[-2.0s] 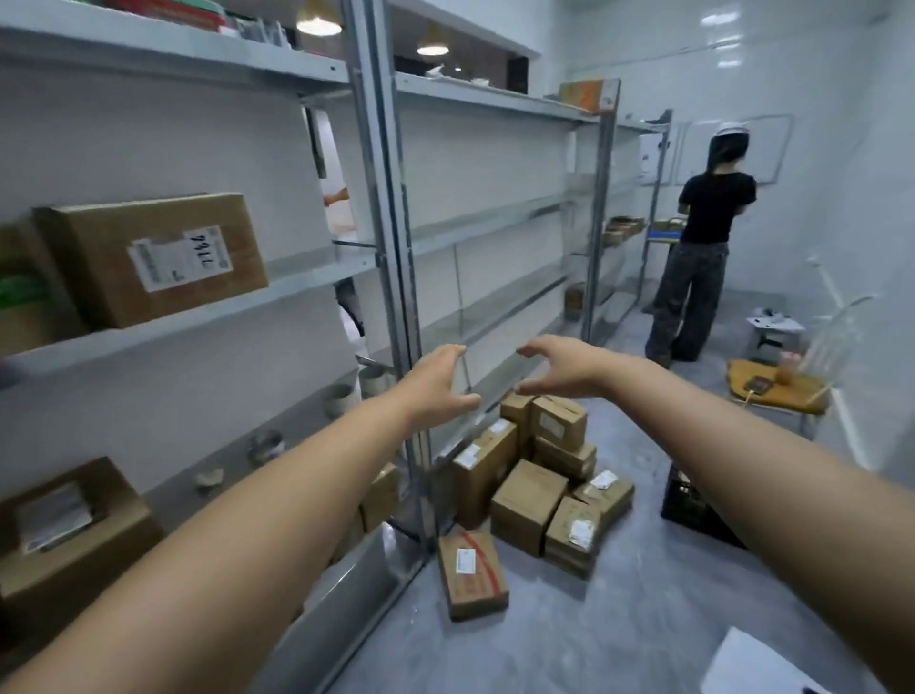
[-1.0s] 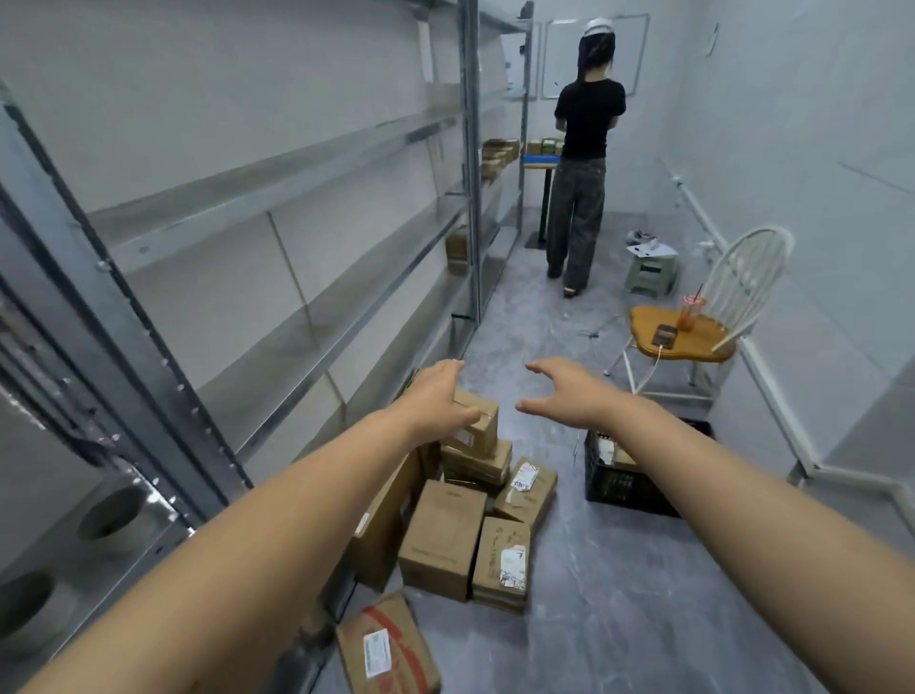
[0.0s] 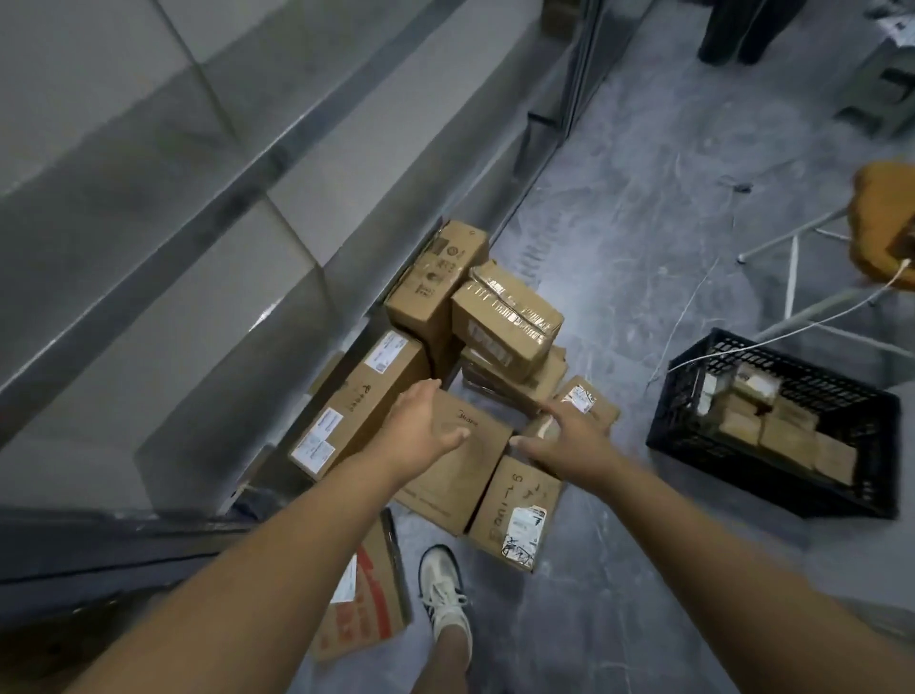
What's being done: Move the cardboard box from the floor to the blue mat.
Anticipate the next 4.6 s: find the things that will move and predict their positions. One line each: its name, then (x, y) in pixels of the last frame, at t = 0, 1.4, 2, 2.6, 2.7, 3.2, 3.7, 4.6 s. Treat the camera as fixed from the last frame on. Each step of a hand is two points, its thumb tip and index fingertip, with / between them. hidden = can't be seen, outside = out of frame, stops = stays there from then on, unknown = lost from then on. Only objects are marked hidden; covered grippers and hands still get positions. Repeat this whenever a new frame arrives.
brown Midea kettle box: (457, 464) (449, 455) (429, 399) outside outside hidden hidden hidden
left hand: (469, 426)/(440, 372) (424, 431)/(401, 430) (356, 379)/(322, 394) unknown
right hand: (511, 442)/(526, 410) (466, 437)/(498, 445) (461, 375)/(495, 339) outside unknown

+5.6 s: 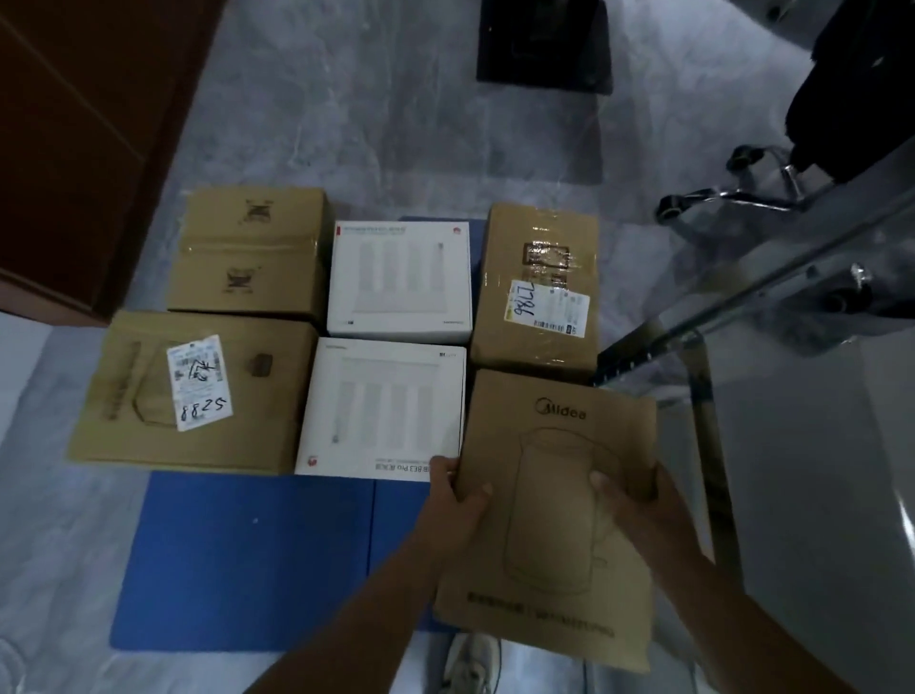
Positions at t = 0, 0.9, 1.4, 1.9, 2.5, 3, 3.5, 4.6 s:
brown Midea kettle box: (552, 515) (551, 471) (563, 431) stops
left hand: (485, 480)/(466, 466) (505, 441)/(503, 414) unknown
right hand: (591, 473)/(637, 452) (517, 443)/(537, 431) unknown

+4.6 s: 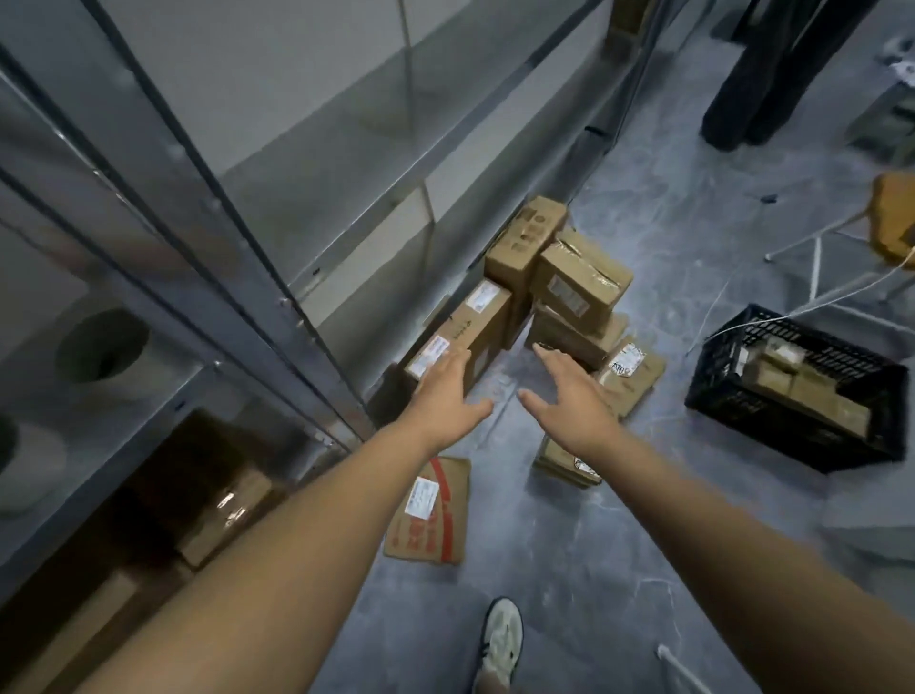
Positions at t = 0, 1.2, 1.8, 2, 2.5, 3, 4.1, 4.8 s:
flat cardboard box with red stripe and lettering: (427, 508) (445, 500) (558, 354) (626, 314) (319, 660) hidden hidden hidden
left hand: (497, 398)/(473, 348) (430, 501)/(414, 496) (516, 353)/(487, 327) (563, 334)/(500, 281) outside unknown
right hand: (519, 387)/(535, 342) (456, 503)/(469, 500) (613, 366)/(632, 344) (740, 324)/(757, 272) (440, 650)/(457, 473) unknown

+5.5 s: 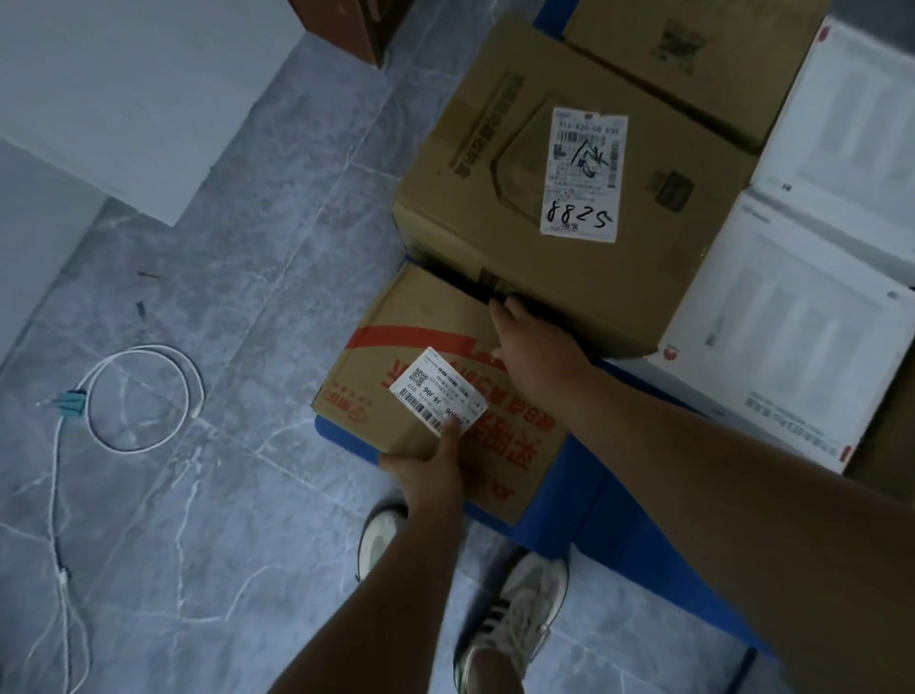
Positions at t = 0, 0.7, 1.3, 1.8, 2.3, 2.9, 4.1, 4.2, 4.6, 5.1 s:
flat cardboard box with red stripe and lettering: (446, 393) (497, 413) stops
left hand: (455, 419)/(398, 441) (840, 6)/outside unknown
right hand: (499, 343)/(493, 291) outside unknown

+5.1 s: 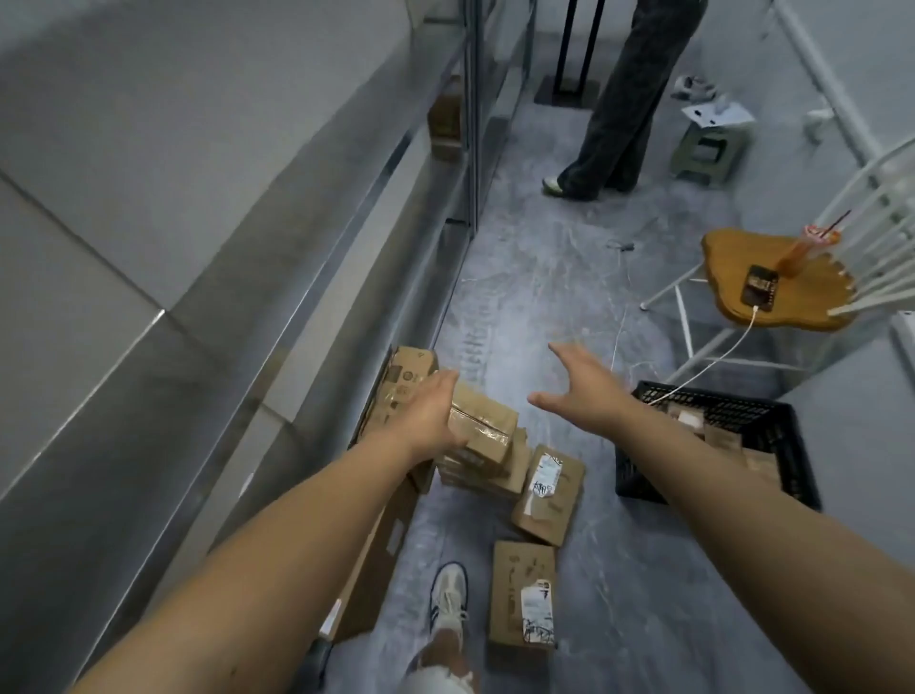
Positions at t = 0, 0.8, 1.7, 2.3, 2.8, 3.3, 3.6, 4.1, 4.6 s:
small taped cardboard box with shipping label: (479, 426) (473, 428) (481, 405) (417, 397) outside hidden hidden hidden hidden
left hand: (474, 440)/(457, 373) (451, 444)/(427, 391) (452, 409)/(426, 381) (319, 438)/(276, 406) outside unknown
right hand: (526, 393)/(553, 340) (477, 461)/(516, 426) (516, 411)/(519, 395) (498, 336)/(498, 341) outside unknown

